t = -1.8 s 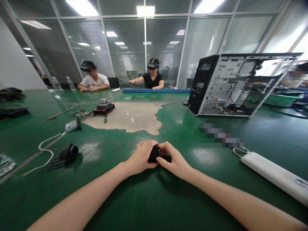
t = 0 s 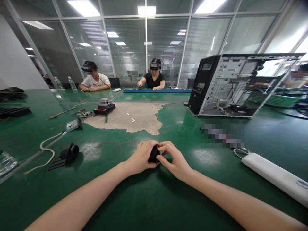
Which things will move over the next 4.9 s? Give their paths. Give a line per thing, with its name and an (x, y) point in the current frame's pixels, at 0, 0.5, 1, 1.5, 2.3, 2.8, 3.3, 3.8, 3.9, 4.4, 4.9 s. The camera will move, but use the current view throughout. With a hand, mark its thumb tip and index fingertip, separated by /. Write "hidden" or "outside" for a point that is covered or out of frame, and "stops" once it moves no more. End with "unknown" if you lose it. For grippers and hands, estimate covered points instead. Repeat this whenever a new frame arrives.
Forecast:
right hand: (160, 158)/(158, 152) (162, 153)/(164, 147) (157, 156)/(159, 151) (156, 155)/(157, 149) (157, 153)/(158, 148) stops

